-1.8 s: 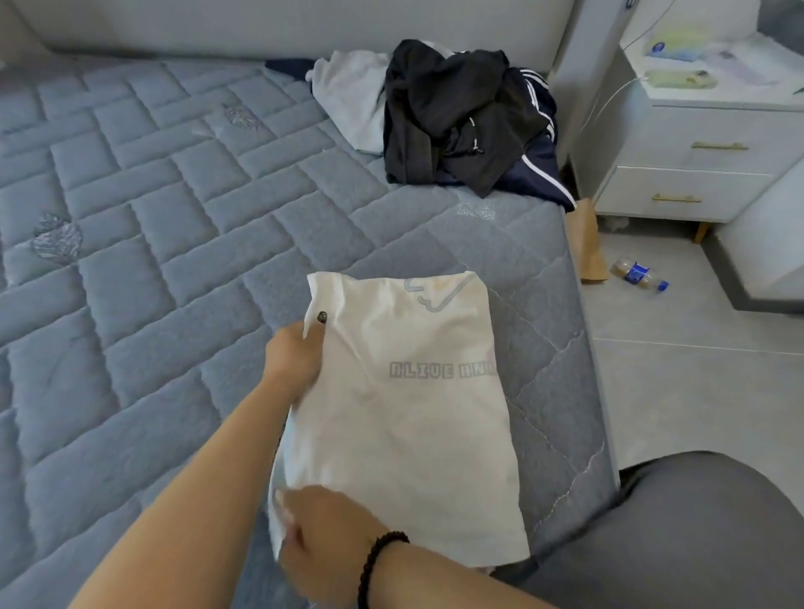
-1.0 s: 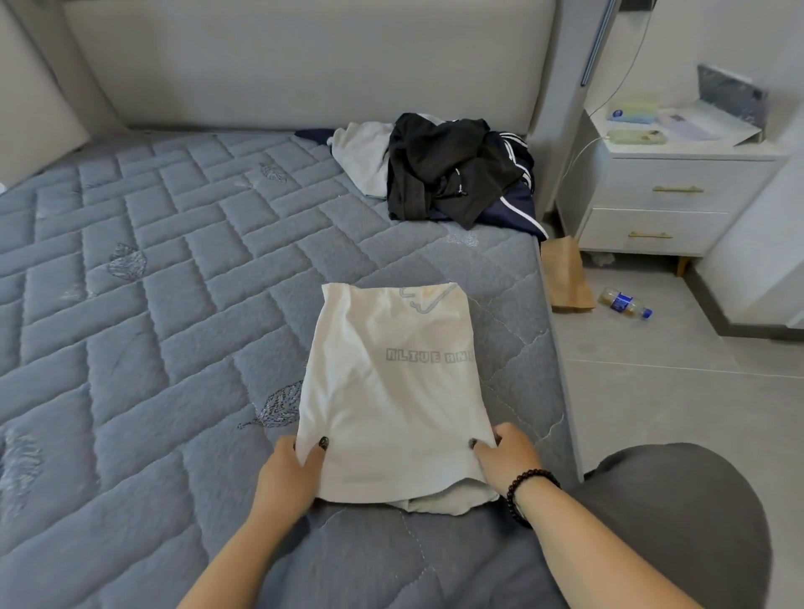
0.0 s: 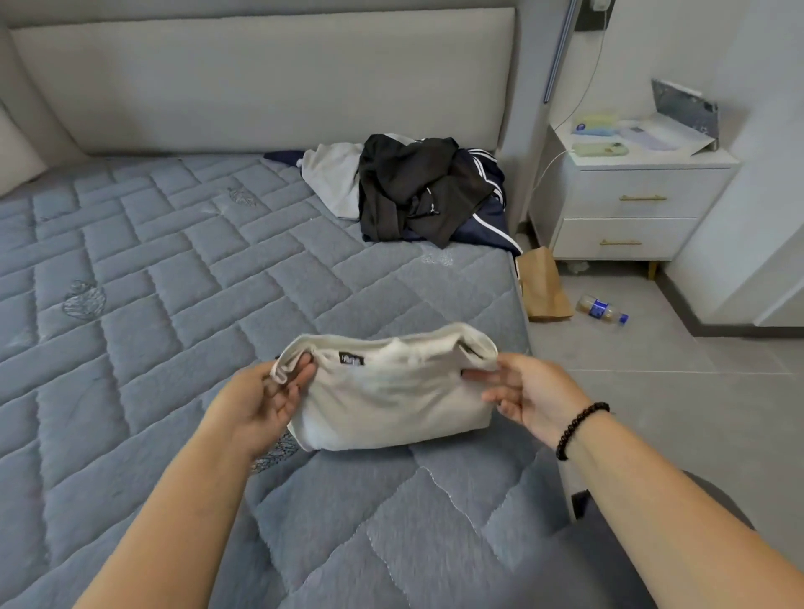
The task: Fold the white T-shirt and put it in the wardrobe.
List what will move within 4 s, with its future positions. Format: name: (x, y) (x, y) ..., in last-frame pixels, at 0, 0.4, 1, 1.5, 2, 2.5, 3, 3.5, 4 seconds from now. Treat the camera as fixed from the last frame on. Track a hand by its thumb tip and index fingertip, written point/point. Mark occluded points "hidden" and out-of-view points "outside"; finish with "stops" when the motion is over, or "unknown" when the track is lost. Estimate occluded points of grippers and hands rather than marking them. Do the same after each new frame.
white T-shirt: (387, 392) (390, 388) (393, 395) (390, 394) (387, 398) (478, 391) (796, 389) outside outside
left hand: (291, 368)/(309, 357) (313, 402)/(312, 418) (309, 416)/(311, 421) (381, 397)/(374, 365) (364, 399)/(321, 401) (441, 369)/(415, 363) (729, 361)/(715, 354) outside outside
right hand: (487, 357)/(473, 362) (468, 402)/(480, 392) (478, 407)/(483, 410) (407, 403)/(413, 361) (408, 401)/(462, 348) (527, 377)/(523, 380) outside outside outside

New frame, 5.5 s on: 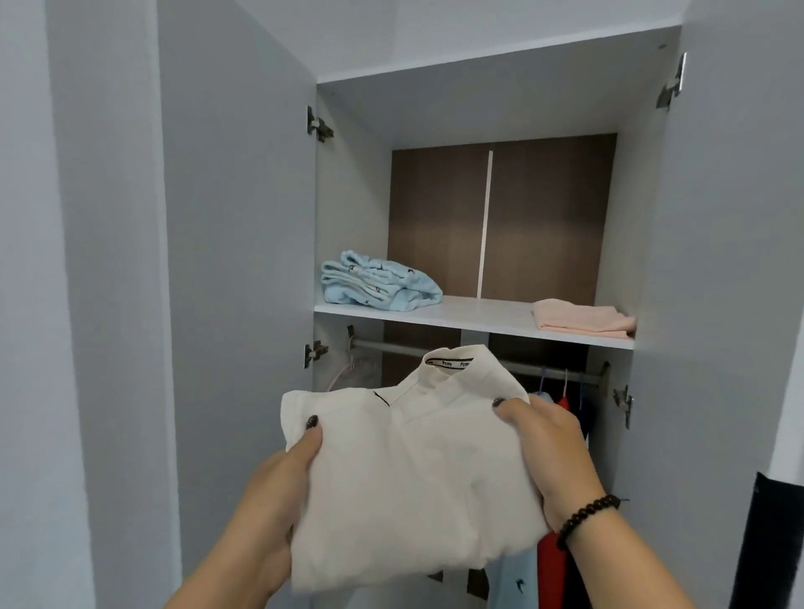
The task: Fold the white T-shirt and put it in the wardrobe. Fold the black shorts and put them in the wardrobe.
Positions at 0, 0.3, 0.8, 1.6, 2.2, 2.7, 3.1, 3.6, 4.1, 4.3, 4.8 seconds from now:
white T-shirt: (415, 477) (453, 398) (452, 321) (561, 290) (566, 317) (570, 300) (566, 299) (536, 303) (536, 303) hidden hidden
left hand: (322, 420)/(339, 443) (378, 345)/(387, 363) (428, 271)/(423, 291) (567, 243)/(549, 251) (578, 289)/(578, 281) (561, 310)/(557, 291) (552, 308)/(551, 298) (477, 347)/(472, 356) (355, 387)/(352, 385) (301, 424)/(294, 424) outside
right hand: (494, 406)/(497, 427) (506, 380)/(497, 386) (514, 323)/(510, 320) (588, 293)/(601, 291) (580, 299)/(579, 288) (572, 305)/(580, 303) (570, 306)/(576, 312) (502, 344)/(511, 330) (402, 385)/(402, 363) (346, 417)/(342, 392) outside/(127, 598)

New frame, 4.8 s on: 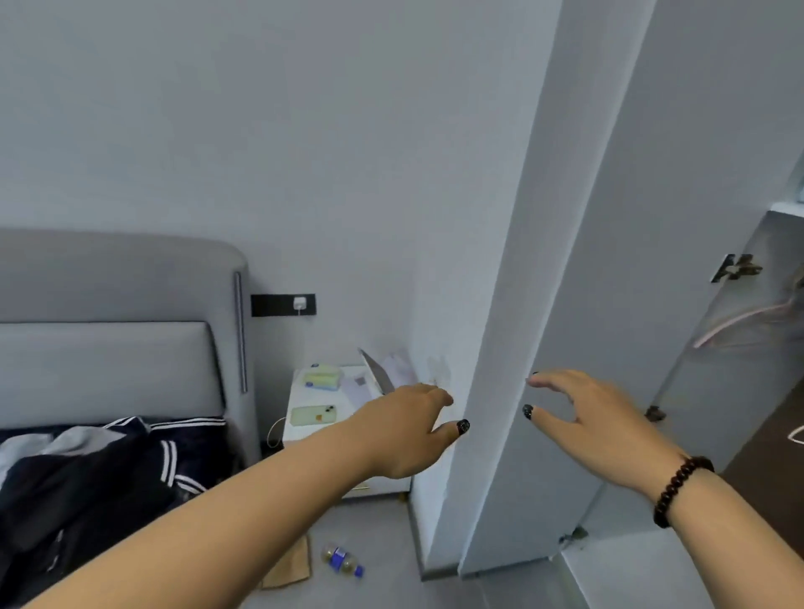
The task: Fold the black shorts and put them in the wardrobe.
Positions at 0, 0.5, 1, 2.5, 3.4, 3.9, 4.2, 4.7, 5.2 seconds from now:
black shorts with yellow print: (63, 515) (63, 515) (63, 515) (70, 474) (48, 431) (207, 388) (352, 410) (564, 579) outside
left hand: (465, 417)/(451, 391) (191, 428)/(201, 395) (63, 449)/(72, 426) (31, 446)/(35, 450) outside (184, 454)/(180, 423) (277, 425)/(288, 427) (572, 396)/(586, 417) (802, 447)/outside
right hand: (524, 404)/(520, 373) (255, 409)/(259, 389) (139, 416)/(136, 408) (124, 411)/(123, 412) (78, 338)/(50, 329) (183, 286)/(148, 285) (409, 302)/(389, 318) (732, 599)/(788, 533) outside

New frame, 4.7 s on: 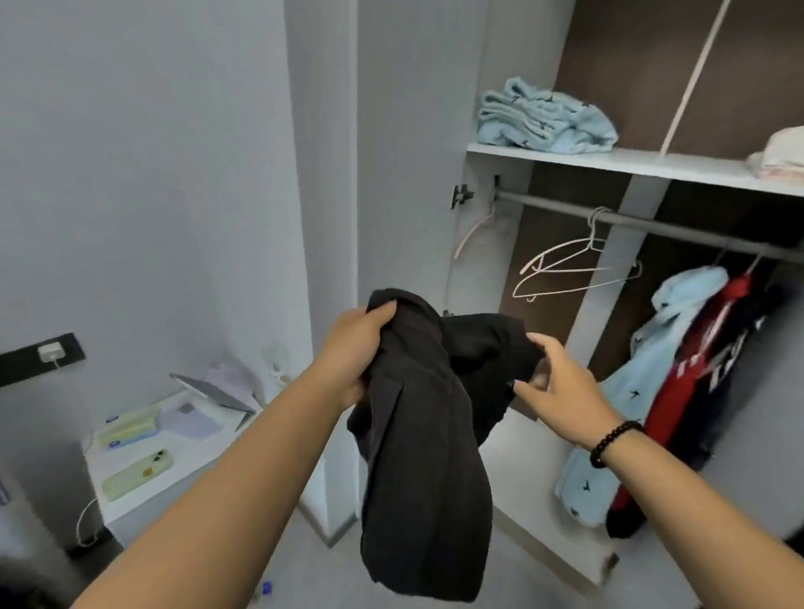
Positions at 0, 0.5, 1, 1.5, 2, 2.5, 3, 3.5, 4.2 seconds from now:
black shorts with yellow print: (430, 433) (518, 403) (622, 445) (645, 488) (513, 431) (498, 433) (465, 441) (506, 441) (536, 436)
left hand: (393, 306)/(406, 318) (509, 281)/(525, 290) (594, 312)/(596, 329) (620, 302)/(629, 280) (516, 226)/(517, 229) (423, 304)/(419, 312) (465, 316)/(466, 328) (553, 363)/(554, 310) (549, 310)/(562, 290)
right hand: (507, 383)/(518, 334) (559, 401)/(559, 338) (650, 309)/(638, 319) (667, 300)/(694, 332) (667, 415)/(675, 405) (666, 385)/(664, 387) (552, 376)/(554, 367) (540, 288)/(537, 294) (588, 393)/(605, 361)

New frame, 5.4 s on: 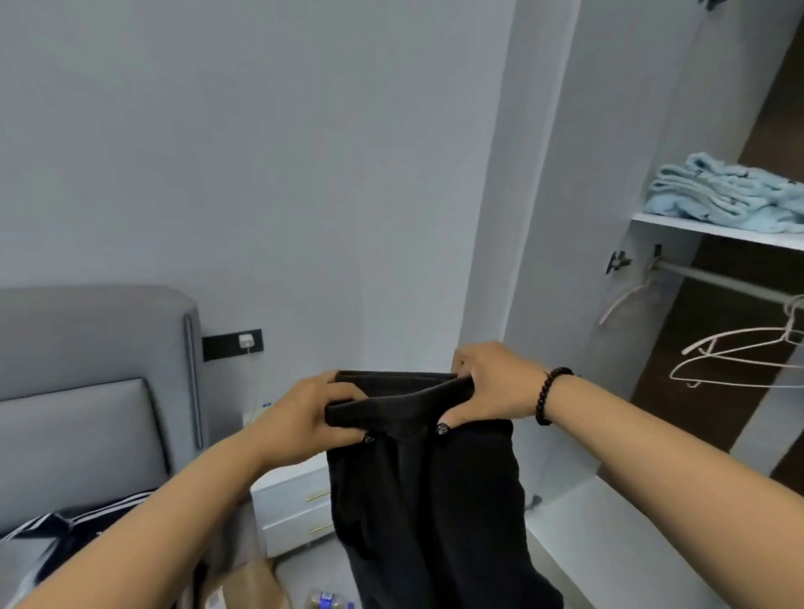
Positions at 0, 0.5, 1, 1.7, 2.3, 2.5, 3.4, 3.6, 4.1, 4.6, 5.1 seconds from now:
black shorts with yellow print: (430, 496) (112, 491) outside outside outside outside outside outside outside outside outside
left hand: (365, 437)/(376, 418) (40, 452)/(43, 413) outside outside outside outside unknown
right hand: (434, 428)/(459, 387) (150, 427)/(186, 409) outside outside outside outside outside outside outside outside outside

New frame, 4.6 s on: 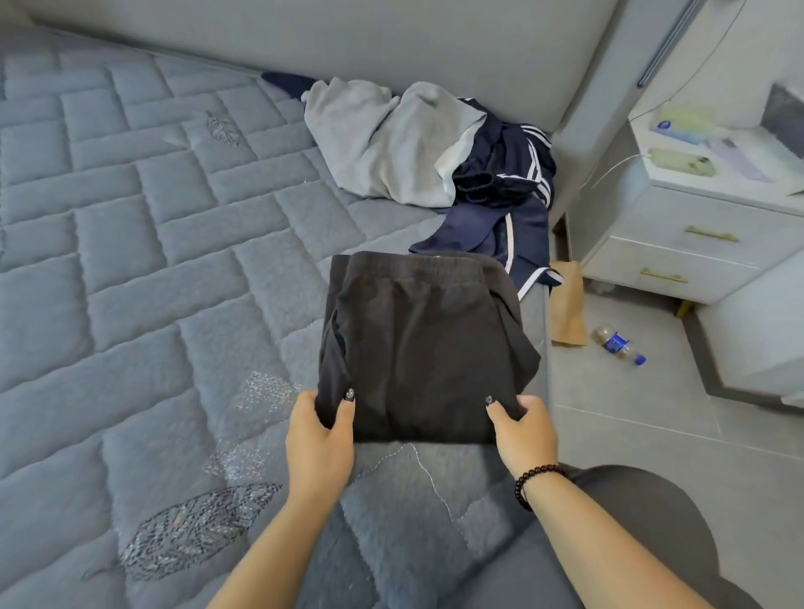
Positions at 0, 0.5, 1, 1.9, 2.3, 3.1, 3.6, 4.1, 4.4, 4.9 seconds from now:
black shorts with yellow print: (423, 349) (419, 359) (434, 357) (432, 390) (422, 392) (430, 367) (413, 431) (419, 399) (420, 405) (429, 400)
left hand: (348, 394)/(340, 402) (339, 430)/(305, 414) (397, 423)/(367, 399) (339, 482)/(325, 468) (297, 474)/(295, 460) (318, 348)/(319, 366) (343, 423)/(315, 396) (360, 323)/(330, 307) (366, 361)/(324, 368) (363, 355)/(380, 345)
right hand: (491, 397)/(501, 406) (495, 418)/(508, 424) (518, 416)/(515, 416) (569, 428)/(562, 442) (539, 446)/(555, 466) (554, 369)/(576, 362) (508, 403)/(520, 414) (480, 332)/(489, 311) (476, 367)/(523, 356) (499, 373)/(494, 350)

